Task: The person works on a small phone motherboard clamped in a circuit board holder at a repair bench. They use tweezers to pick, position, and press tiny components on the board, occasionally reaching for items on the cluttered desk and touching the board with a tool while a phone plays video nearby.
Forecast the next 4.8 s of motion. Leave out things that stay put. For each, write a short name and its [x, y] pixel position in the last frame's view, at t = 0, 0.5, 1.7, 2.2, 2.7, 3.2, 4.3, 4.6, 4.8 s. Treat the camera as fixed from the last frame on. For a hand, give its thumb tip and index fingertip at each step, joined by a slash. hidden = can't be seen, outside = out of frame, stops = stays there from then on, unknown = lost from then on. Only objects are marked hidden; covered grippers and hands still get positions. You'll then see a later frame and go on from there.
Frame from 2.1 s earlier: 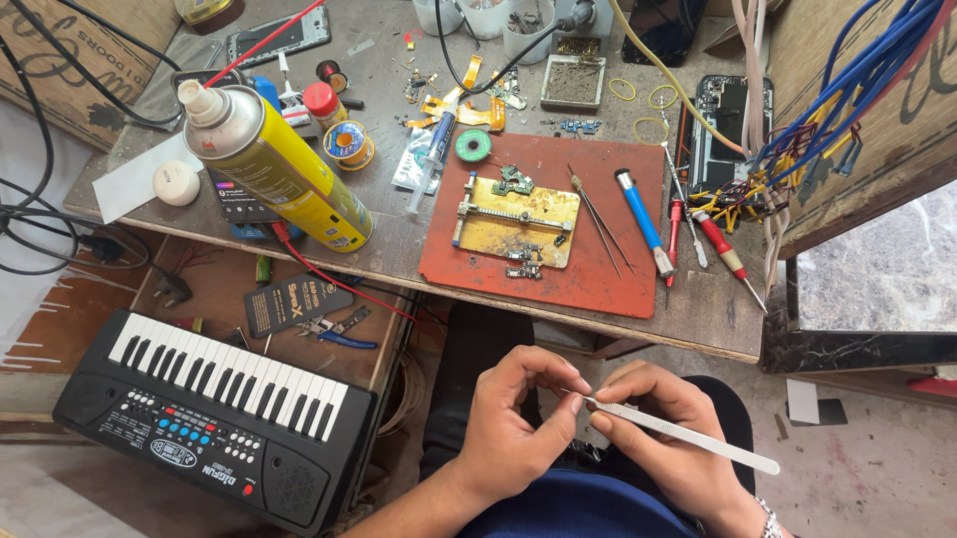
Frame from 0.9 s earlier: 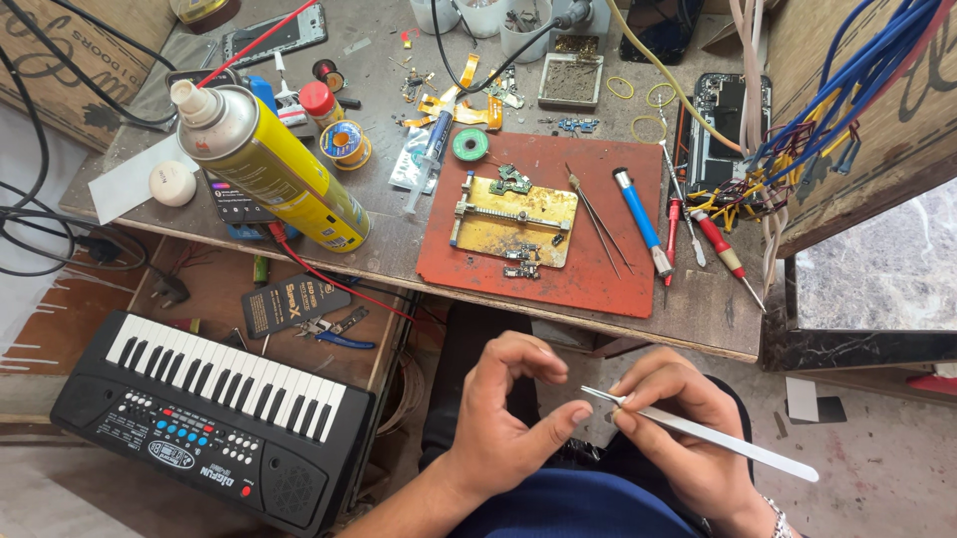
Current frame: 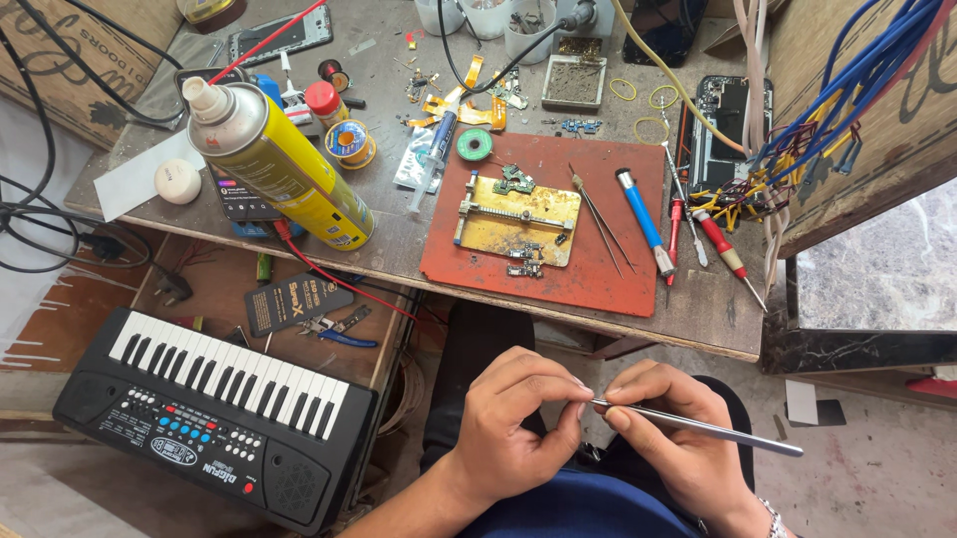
long silver tweezers: [694, 426] [690, 431] [740, 497] [738, 447] [724, 449] [666, 357] [597, 329] stops
left hand: [578, 404]/[582, 392] [564, 398]/[563, 389] [628, 455]/[633, 440] [562, 383]/[561, 372] [499, 341]/[493, 320] [511, 296]/[502, 285] [516, 286]/[501, 269] stops
right hand: [614, 418]/[616, 405] [614, 419]/[615, 410] [649, 472]/[655, 459] [651, 427]/[661, 414] [647, 414]/[659, 407] [600, 325]/[614, 310] [555, 310]/[564, 293] stops

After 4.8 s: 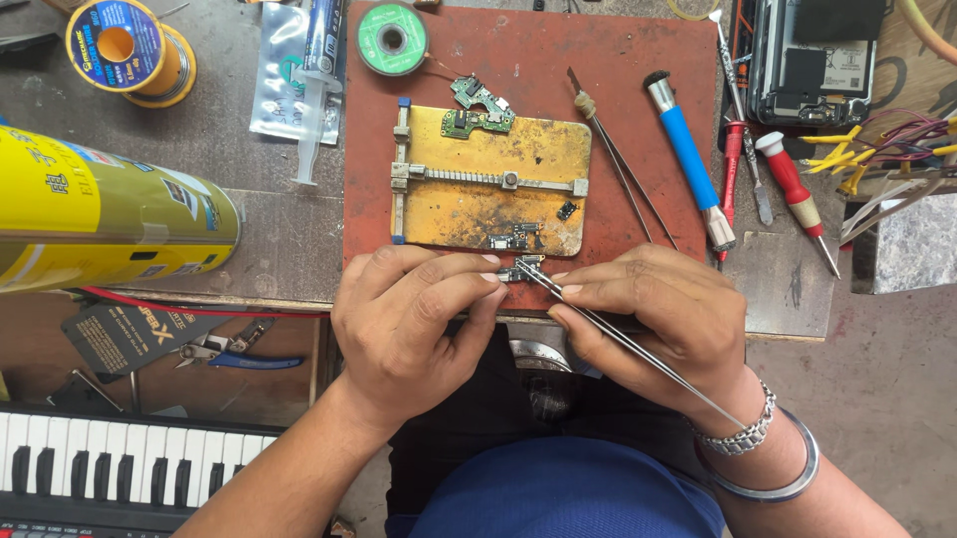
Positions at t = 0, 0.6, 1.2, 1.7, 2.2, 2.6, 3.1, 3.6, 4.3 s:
long silver tweezers: [631, 345] [625, 345] [621, 353] [621, 351] [624, 359] [645, 368] [646, 361] [651, 362] [650, 351]
left hand: [497, 283]/[487, 280] [495, 282]/[487, 281] [497, 283]/[487, 279] [503, 282]/[477, 273] [492, 285]/[480, 273] [494, 282]/[483, 277] [495, 283]/[484, 279] [489, 278]/[478, 273] [489, 267]/[476, 259]
right hand: [559, 312]/[570, 290] [554, 312]/[567, 289] [543, 328]/[564, 302] [543, 329]/[562, 305] [551, 331]/[571, 316] [567, 327]/[588, 319] [573, 324]/[594, 319] [570, 323]/[593, 317] [577, 306]/[595, 298]

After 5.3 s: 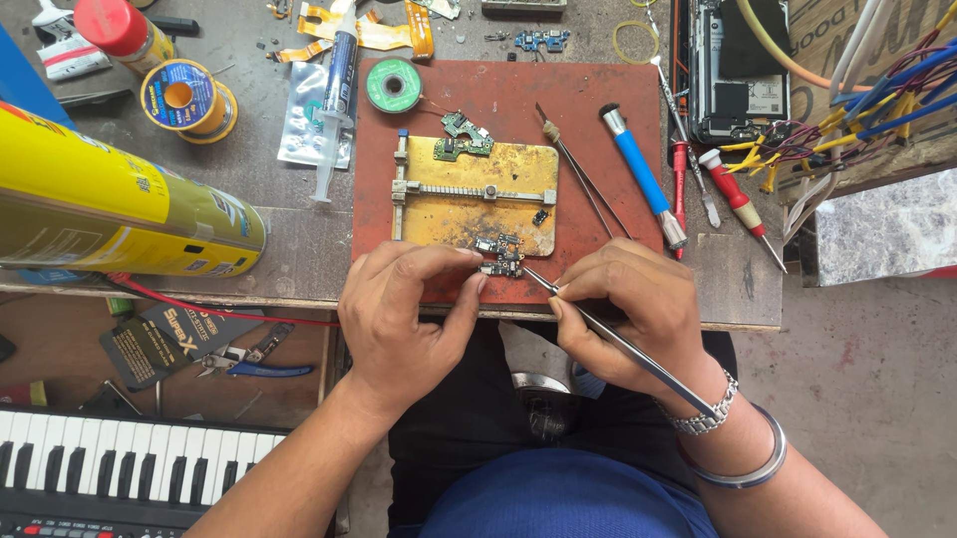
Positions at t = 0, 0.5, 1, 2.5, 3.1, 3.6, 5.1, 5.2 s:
long silver tweezers: [621, 342] [611, 320] [609, 325] [604, 335] [612, 330] [617, 319] [615, 307] [614, 305]
left hand: [478, 274]/[463, 255] [474, 259]/[463, 227] [479, 252]/[475, 234] [489, 276]/[475, 257] [486, 275]/[474, 260] [486, 273]/[476, 258] [162, 307]/[121, 307] [141, 301]/[95, 301]
right hand: [559, 300]/[572, 294] [554, 285]/[570, 272] [551, 287]/[566, 274] [543, 302]/[552, 292] [550, 294]/[559, 281] [558, 285]/[566, 273] [559, 274]/[563, 262] [558, 274]/[564, 262]

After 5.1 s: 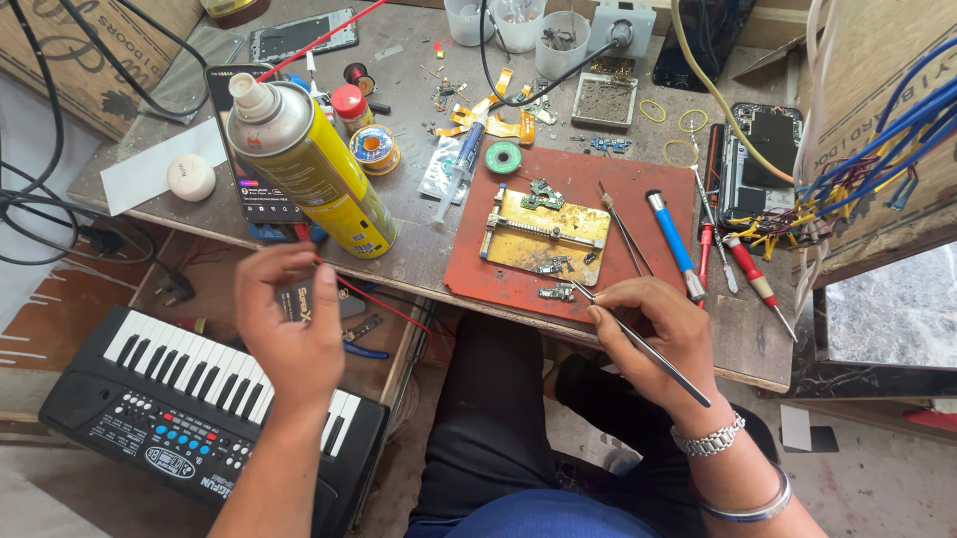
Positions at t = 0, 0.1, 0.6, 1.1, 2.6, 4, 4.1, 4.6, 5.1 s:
long silver tweezers: [641, 344] [641, 343] [641, 342] [650, 339] [684, 343] [668, 342] stops
left hand: [329, 267]/[309, 260] [318, 261]/[296, 253] [439, 294]/[431, 304] [545, 298]/[545, 278] [543, 306]/[547, 296] stops
right hand: [599, 310]/[603, 301] [598, 310]/[604, 301] [600, 308]/[604, 298] [609, 306]/[618, 295] [643, 299]/[644, 278] [631, 297]/[646, 271] stops

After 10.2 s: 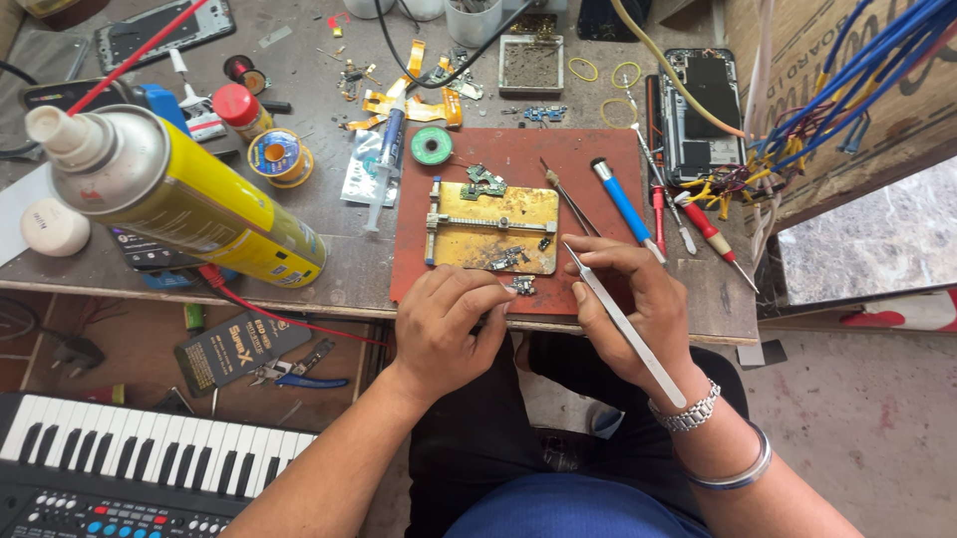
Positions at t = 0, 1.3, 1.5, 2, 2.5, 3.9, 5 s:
long silver tweezers: [624, 324] [657, 310] [708, 291] [621, 232] hidden [593, 209] [593, 209]
flux syringe with blue label: [386, 166] [386, 166] [386, 166] [386, 166] [386, 166] [679, 261] [686, 254]
right hand: [582, 285]/[589, 259] [591, 292]/[602, 282] [632, 300]/[633, 296] [607, 269]/[626, 242] [487, 226]/[467, 199] [655, 270]/[806, 229] [664, 271]/[821, 241]

